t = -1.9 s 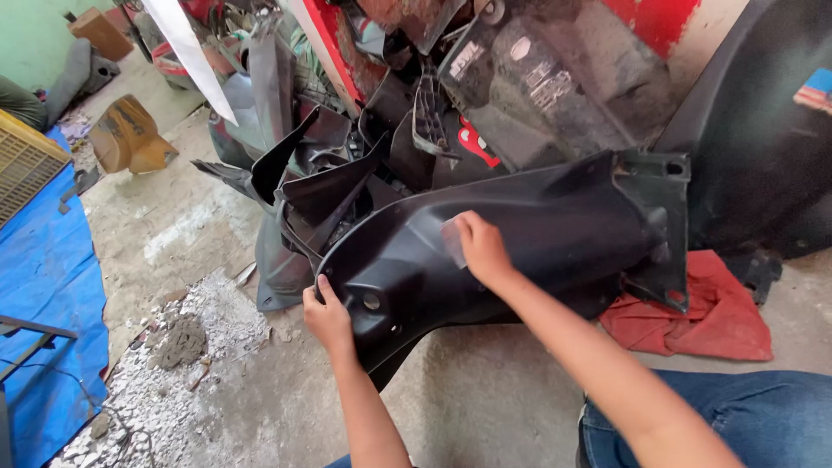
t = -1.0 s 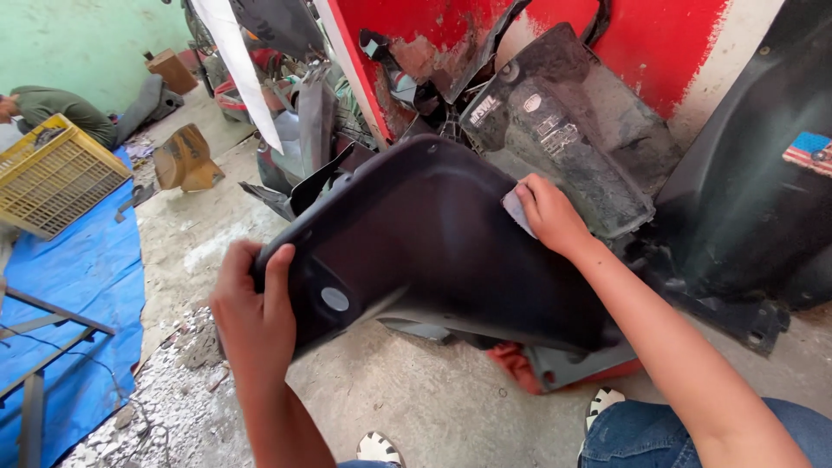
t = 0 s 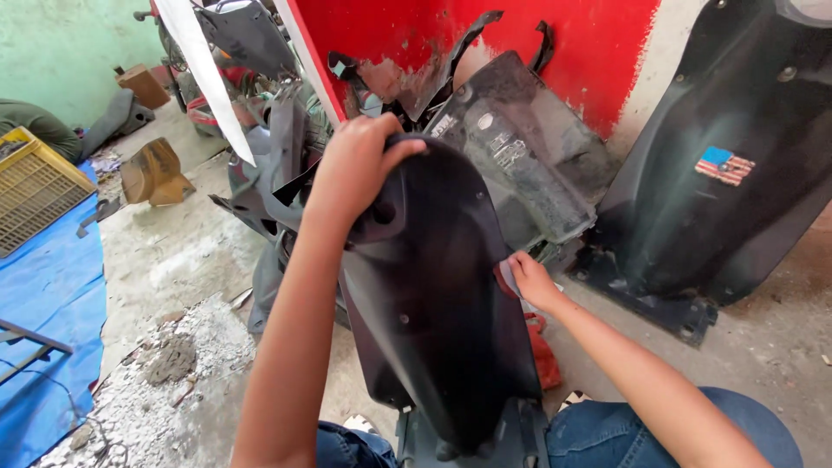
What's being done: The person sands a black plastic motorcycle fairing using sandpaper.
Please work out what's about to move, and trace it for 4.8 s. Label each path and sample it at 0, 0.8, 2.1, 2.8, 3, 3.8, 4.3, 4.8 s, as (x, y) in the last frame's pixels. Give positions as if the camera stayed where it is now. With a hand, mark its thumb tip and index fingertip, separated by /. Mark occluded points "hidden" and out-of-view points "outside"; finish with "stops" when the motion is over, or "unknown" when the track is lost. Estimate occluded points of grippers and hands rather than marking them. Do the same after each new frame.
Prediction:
black plastic motorcycle fairing: (439, 306) (425, 293) (452, 289) (434, 287) (426, 283) (421, 245) stops
folded piece of sandpaper: (507, 277) (463, 199) (513, 202) (481, 202) (476, 193) (462, 166) (452, 177) (458, 185)
left hand: (422, 144)/(392, 137) (345, 177)/(312, 141) (428, 189)/(403, 178) (384, 174)/(352, 171) (396, 169)/(364, 170) (403, 169)/(382, 172) (404, 165)/(383, 172) (405, 169)/(389, 165)
right hand: (510, 259)/(510, 264) (464, 177)/(464, 178) (511, 186)/(513, 181) (478, 181)/(480, 176) (473, 176)/(474, 172) (472, 156)/(467, 151) (456, 173)/(447, 165) (461, 187)/(465, 176)

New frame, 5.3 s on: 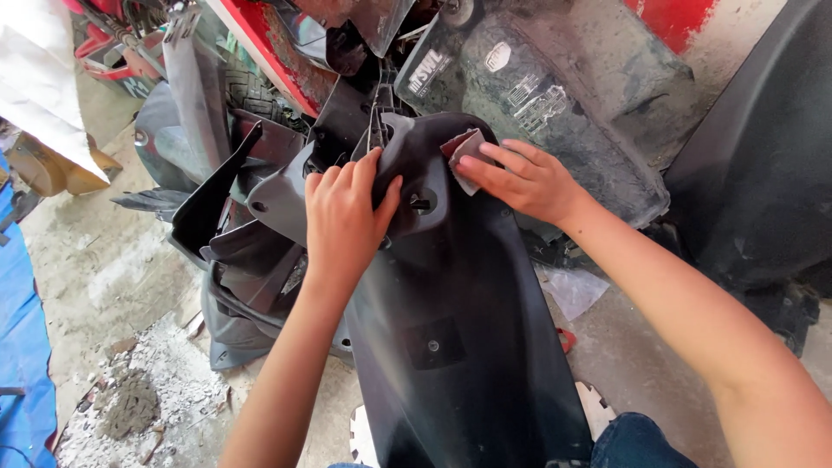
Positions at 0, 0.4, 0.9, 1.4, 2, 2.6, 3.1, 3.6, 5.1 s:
folded piece of sandpaper: (464, 159) (464, 159) (474, 171) (475, 136) (474, 181) (474, 166) (480, 194) (485, 200) (478, 154)
left hand: (399, 181)/(378, 158) (422, 209)/(384, 153) (438, 230)/(413, 205) (440, 237)/(419, 211) (441, 241)/(419, 213) stops
right hand: (479, 173)/(461, 165) (488, 170)/(457, 157) (498, 175)/(469, 163) (486, 155)/(469, 138) (490, 189)/(468, 182) (495, 163)/(464, 163) (507, 196)/(472, 195) (515, 201)/(478, 193) (495, 164)/(468, 151)

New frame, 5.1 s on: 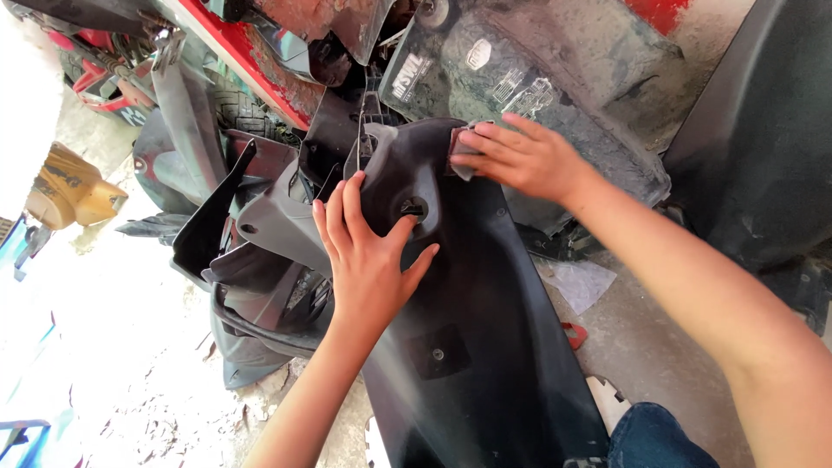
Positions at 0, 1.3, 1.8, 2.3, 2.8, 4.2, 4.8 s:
folded piece of sandpaper: (463, 152) (447, 133) (447, 140) (467, 194) (480, 208) (509, 227) (521, 239)
right hand: (482, 161)/(451, 150) (460, 156)/(432, 138) (460, 164)/(434, 146) (488, 190)/(460, 185) (501, 211)/(471, 199) (529, 253)/(498, 230) (530, 256)/(519, 240)

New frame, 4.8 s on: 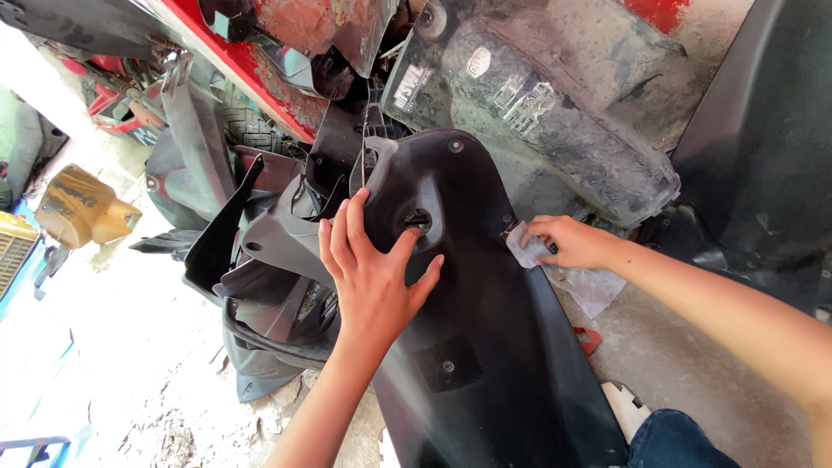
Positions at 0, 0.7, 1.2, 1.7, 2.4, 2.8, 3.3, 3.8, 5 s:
folded piece of sandpaper: (525, 246) (500, 229) (497, 228) (494, 200) (513, 237) (518, 242) (520, 248) (529, 258) (492, 226)
right hand: (535, 262)/(523, 247) (528, 236)/(490, 220) (530, 233)/(490, 216) (535, 211)/(486, 203) (524, 251)/(502, 221) (527, 253)/(501, 224) (531, 260)/(506, 234) (540, 273)/(514, 247) (507, 240)/(478, 219)

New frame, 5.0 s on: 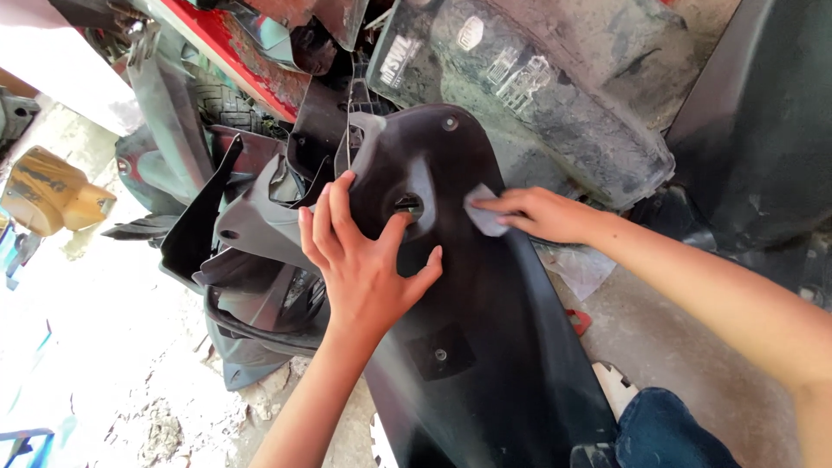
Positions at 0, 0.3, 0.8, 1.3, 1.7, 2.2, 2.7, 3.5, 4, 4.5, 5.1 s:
folded piece of sandpaper: (485, 211) (512, 229) (513, 229) (520, 230) (510, 216) (516, 224) (516, 246) (499, 225) (489, 233) (498, 223) (498, 229)
right hand: (501, 225)/(471, 204) (527, 237)/(494, 220) (528, 245)/(497, 223) (551, 243)/(511, 223) (530, 226)/(498, 217) (540, 237)/(507, 223) (530, 266)/(515, 245) (505, 251)/(486, 229) (509, 246)/(491, 219) (510, 238)/(493, 213) (511, 244)/(495, 219)

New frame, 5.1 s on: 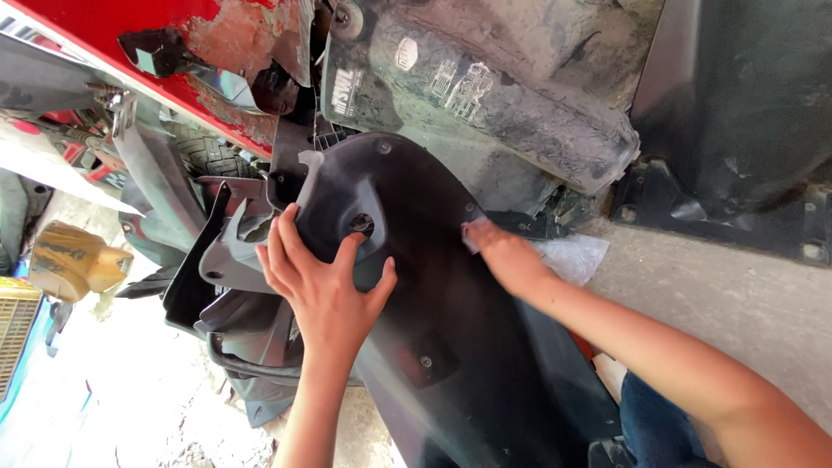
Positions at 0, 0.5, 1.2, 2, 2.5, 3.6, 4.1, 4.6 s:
folded piece of sandpaper: (474, 234) (475, 244) (484, 245) (468, 269) (492, 257) (524, 284) (482, 227) (509, 270)
right hand: (490, 248)/(471, 225) (491, 260)/(476, 235) (480, 262)/(484, 241) (470, 288)/(467, 256) (490, 274)/(488, 248) (542, 307)/(517, 293) (502, 248)/(475, 239) (524, 284)/(504, 277)

